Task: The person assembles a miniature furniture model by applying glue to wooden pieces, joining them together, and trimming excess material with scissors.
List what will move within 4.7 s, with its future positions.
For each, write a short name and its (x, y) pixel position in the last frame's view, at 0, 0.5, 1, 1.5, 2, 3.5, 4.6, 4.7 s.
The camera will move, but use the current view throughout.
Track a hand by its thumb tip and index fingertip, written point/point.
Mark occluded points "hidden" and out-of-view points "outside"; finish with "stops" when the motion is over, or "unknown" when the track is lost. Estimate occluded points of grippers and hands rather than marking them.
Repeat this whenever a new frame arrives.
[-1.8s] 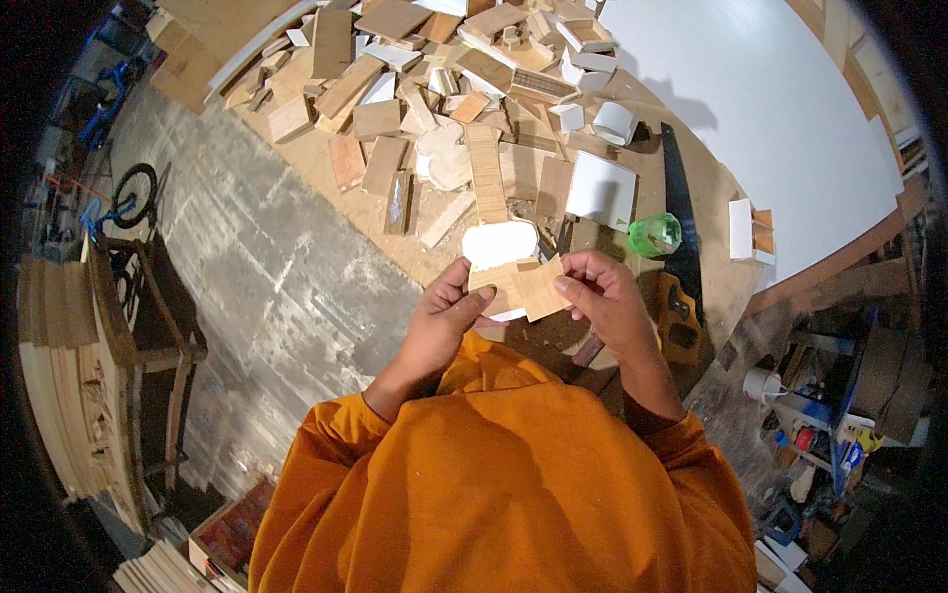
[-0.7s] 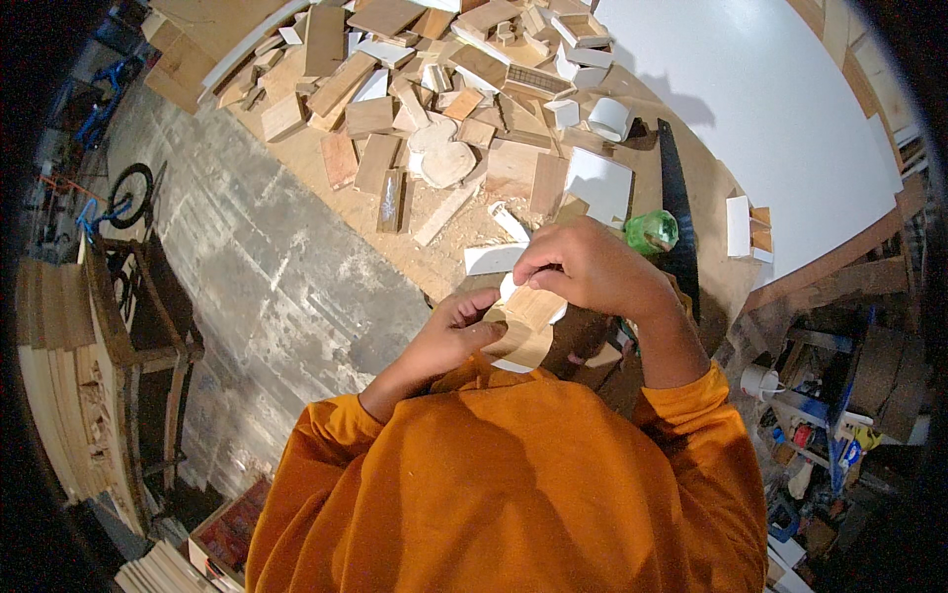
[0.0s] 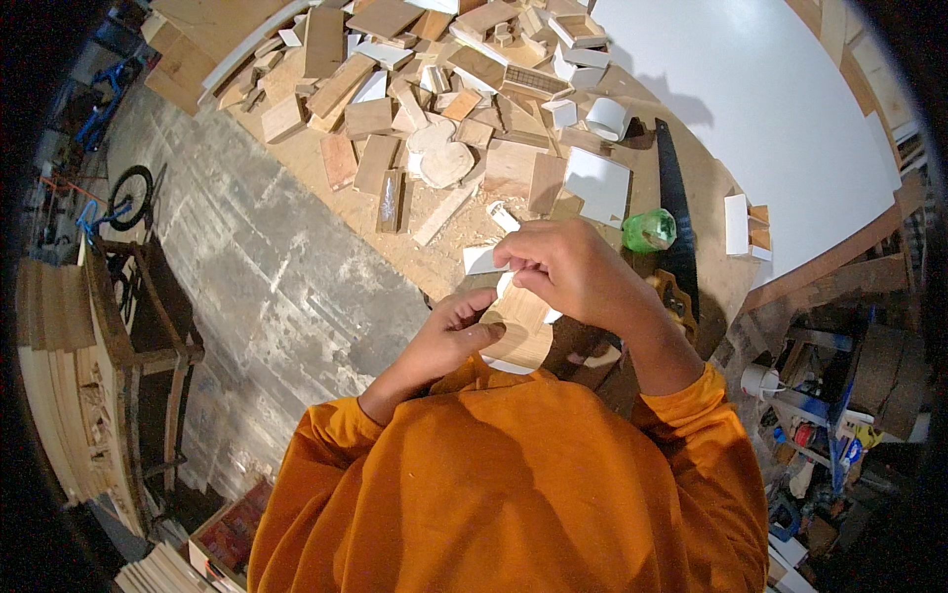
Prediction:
guitar-shaped wooden model: (518, 326) (516, 321) (518, 297) (517, 294) (515, 287) (525, 312) (520, 305) (520, 305)
small square veneer piece: (523, 304) (524, 298) (524, 284) (532, 277) (560, 270) (525, 289) (513, 288) (513, 288)
left hand: (500, 330)/(520, 309) (497, 332)/(516, 297) (496, 327)/(510, 293) (499, 322)/(513, 290) (501, 314)/(512, 284) (514, 319)/(523, 300) (505, 311)/(517, 297) (507, 310)/(519, 298)
right hand: (518, 277)/(513, 260) (520, 272)/(513, 245) (538, 285)/(552, 248) (538, 281)/(553, 252) (566, 256)/(557, 246) (533, 272)/(539, 259) (527, 279)/(544, 262) (526, 279)/(543, 262)

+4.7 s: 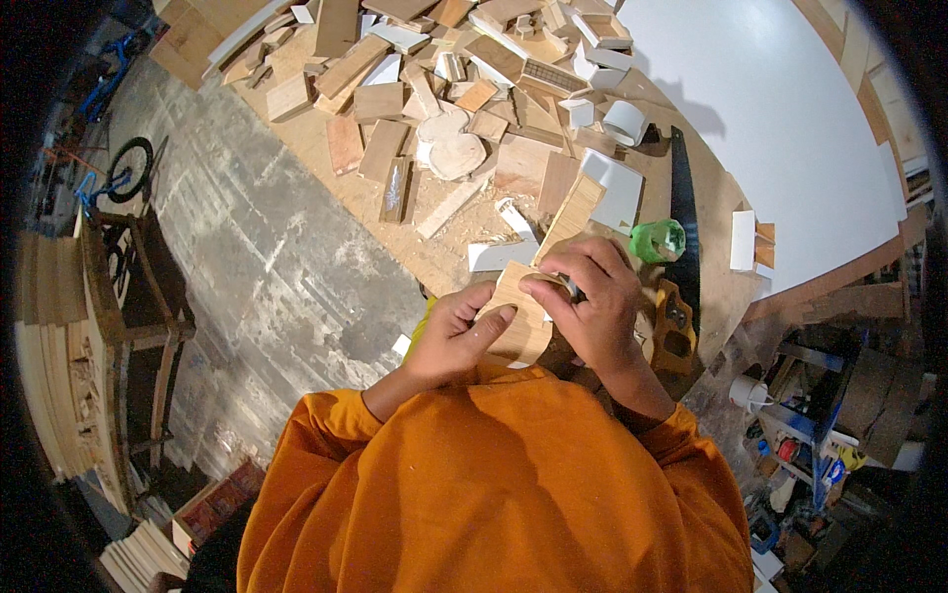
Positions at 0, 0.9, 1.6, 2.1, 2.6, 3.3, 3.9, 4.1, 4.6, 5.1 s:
left hand: (511, 312)/(523, 300) (502, 304)/(520, 297) (497, 298)/(515, 292) (501, 302)/(516, 297) (511, 312)/(519, 313) (521, 304)/(529, 306) (513, 298)/(527, 293) stops
right hand: (533, 282)/(552, 267) (537, 288)/(580, 243) (542, 281)/(577, 223) (544, 279)/(584, 219) (547, 273)/(556, 237) (543, 272)/(537, 271) (543, 270)/(535, 270) (537, 278)/(528, 273) (529, 296)/(522, 283) (526, 294)/(521, 280)

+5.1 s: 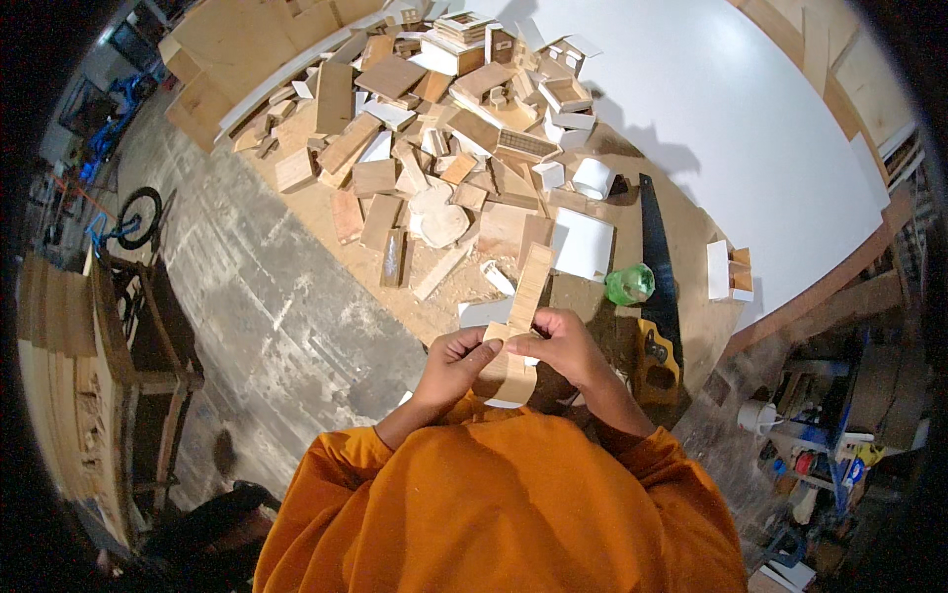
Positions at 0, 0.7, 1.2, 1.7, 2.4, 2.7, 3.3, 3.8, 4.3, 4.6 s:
guitar-shaped wooden model: (510, 353) (508, 348) (501, 340) (381, 315) (389, 336) (392, 336) (374, 281) (303, 257) (289, 239) (294, 237)
small square veneer piece: (502, 342) (501, 339) (496, 331) (370, 305) (378, 329) (381, 329) (363, 274) (295, 253) (282, 234) (288, 232)
black-handled scissors: hidden hidden hidden (538, 326) (553, 320) (559, 318) hidden hidden (564, 331) (564, 331)
left hand: (495, 344)/(506, 343) (492, 339)/(500, 343) (480, 329)/(489, 333) (355, 315)/(364, 311) (366, 337)/(373, 342) (365, 338)/(370, 343) (347, 282)/(359, 278) (283, 261)/(297, 252) (270, 241)/(284, 236) (275, 237)/(289, 234)
right hand: (510, 344)/(506, 332) (521, 333)/(512, 327) (536, 312)/(524, 310) (591, 346)/(597, 336) (560, 355)/(579, 322) (569, 355)/(583, 320) (520, 295)/(537, 256) (473, 229)/(487, 190) (441, 186)/(447, 152) (468, 166)/(472, 157)

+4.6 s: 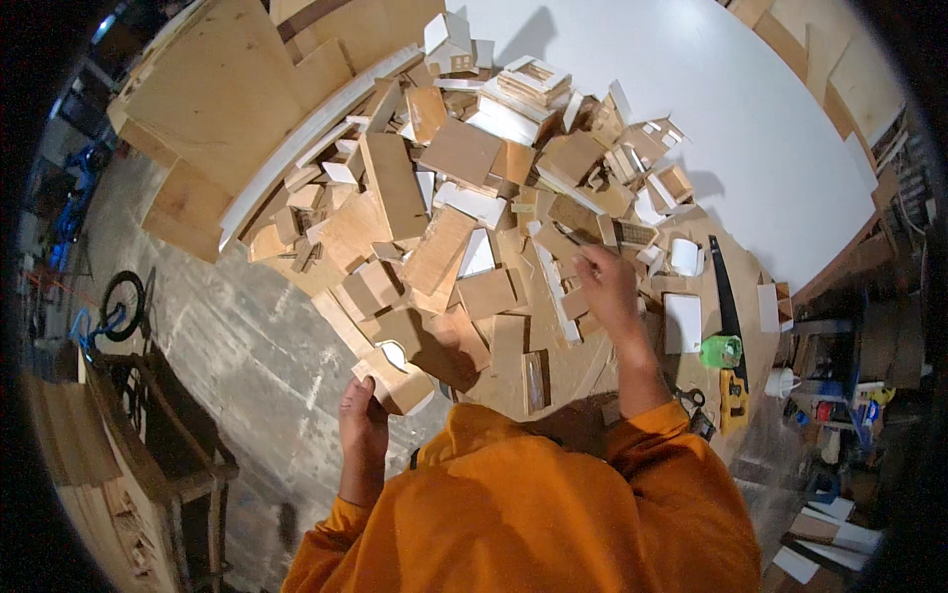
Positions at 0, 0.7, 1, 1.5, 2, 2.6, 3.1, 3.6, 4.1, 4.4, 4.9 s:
guitar-shaped wooden model: (387, 372) (386, 356) (439, 421) (536, 447) (580, 440) (595, 402) (582, 384) (591, 390) (625, 398) (622, 391) (615, 390)
small square veneer piece: (376, 368) (374, 350) (428, 418) (527, 442) (573, 435) (591, 394) (580, 368) (591, 376) (636, 387) (675, 375) (641, 384)
left hand: (364, 380)/(376, 368) (362, 367)/(372, 347) (416, 435)/(419, 411) (519, 459)/(522, 433) (562, 447)/(571, 437) (571, 400)/(577, 393) (567, 387)/(574, 379) (574, 391)/(581, 385) (611, 402)/(615, 390) (606, 399)/(610, 387) (600, 395)/(604, 382)
right hand: (576, 263)/(576, 251) (645, 352)/(648, 335) (717, 377)/(719, 367) (709, 440)/(719, 426) (670, 447)/(699, 408) (609, 412)/(631, 374) (592, 379)/(607, 352) (611, 388)/(624, 357) (649, 395)/(661, 384) (687, 375)/(692, 370) (658, 371)/(664, 361)

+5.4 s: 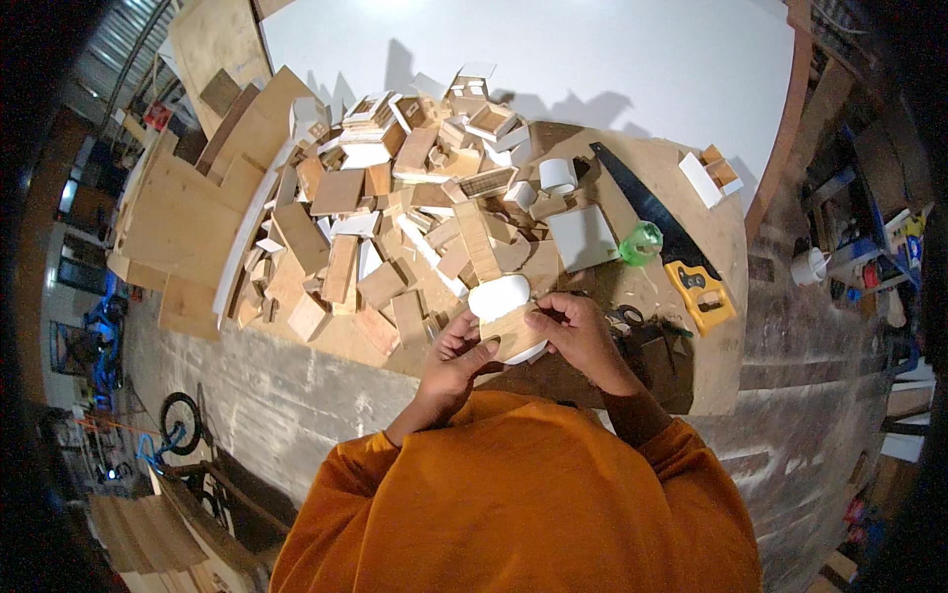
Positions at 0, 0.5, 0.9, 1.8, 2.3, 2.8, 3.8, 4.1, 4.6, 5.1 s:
guitar-shaped wooden model: (502, 307) (503, 305) (503, 303) (486, 297) (482, 315) (500, 322) (500, 303) (544, 319) (533, 315) (529, 308)
left hand: (492, 339)/(492, 307) (490, 337)/(488, 300) (489, 335)/(489, 297) (489, 332)/(496, 310) (477, 325)/(487, 309) (494, 335)/(501, 323) (478, 320)/(485, 303) (468, 338)/(462, 304) (481, 350)/(480, 322) (435, 316)/(444, 304)
right hand: (528, 317)/(532, 317) (535, 322)/(533, 321) (534, 322)/(533, 320) (498, 359)/(498, 336) (521, 334)/(522, 323) (520, 310)/(523, 304) (534, 318)/(528, 312) (579, 303)/(577, 298) (572, 300)/(566, 295) (569, 302)/(562, 297)

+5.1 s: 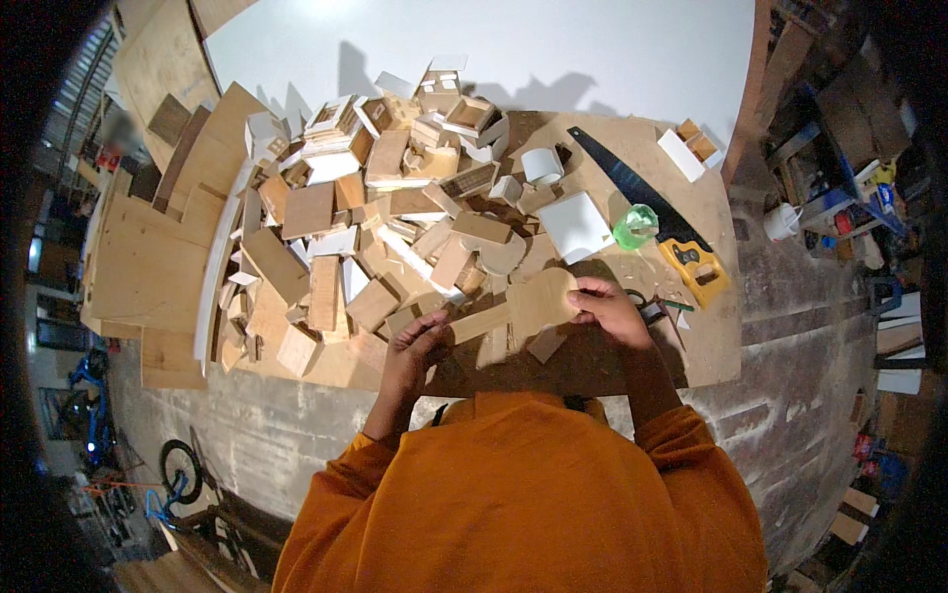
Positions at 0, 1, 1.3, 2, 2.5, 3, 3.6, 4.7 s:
guitar-shaped wooden model: (530, 307) (465, 328) (453, 331) (502, 372) (544, 391) (571, 382) (575, 362) (587, 352)
black-handled scissors: (640, 307) (640, 307) (640, 307) (610, 294) stops
left hand: (435, 330)/(441, 315) (376, 352)/(380, 338) (431, 359)/(439, 347) (495, 386)/(501, 380) (545, 405)/(548, 397) (567, 400)/(570, 389) (579, 381)/(578, 369) (581, 376)/(565, 337)
right hand: (570, 294)/(560, 289) (519, 317)/(510, 308) (495, 348)/(485, 334) (633, 325)/(634, 302) (638, 298)/(633, 285) (675, 276)/(673, 270) (671, 303)/(673, 297) (669, 310)/(670, 297)

